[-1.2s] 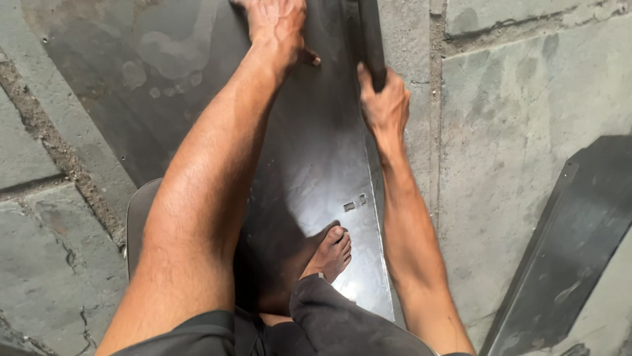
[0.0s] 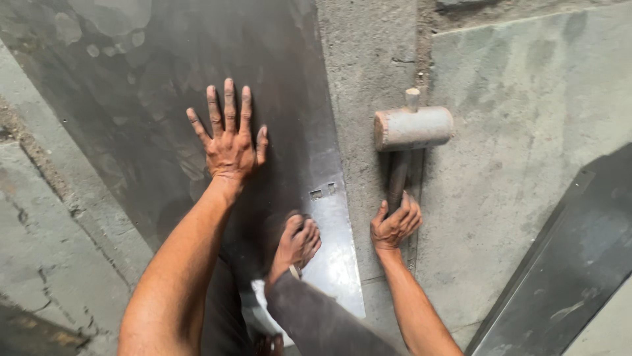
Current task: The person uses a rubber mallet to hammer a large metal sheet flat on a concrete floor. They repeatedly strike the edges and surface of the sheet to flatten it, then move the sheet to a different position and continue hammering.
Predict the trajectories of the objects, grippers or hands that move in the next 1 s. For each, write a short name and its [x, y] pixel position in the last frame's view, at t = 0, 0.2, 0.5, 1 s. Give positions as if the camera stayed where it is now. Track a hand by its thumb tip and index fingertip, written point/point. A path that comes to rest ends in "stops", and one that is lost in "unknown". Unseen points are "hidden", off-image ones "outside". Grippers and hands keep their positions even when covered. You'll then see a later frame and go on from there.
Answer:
left hand: [265, 129]/[246, 88] [264, 135]/[244, 101] [246, 261]/[240, 243] [228, 346]/[207, 346]
right hand: [383, 199]/[406, 192] [382, 201]/[403, 193] [371, 274]/[393, 265] [352, 295]/[369, 287]

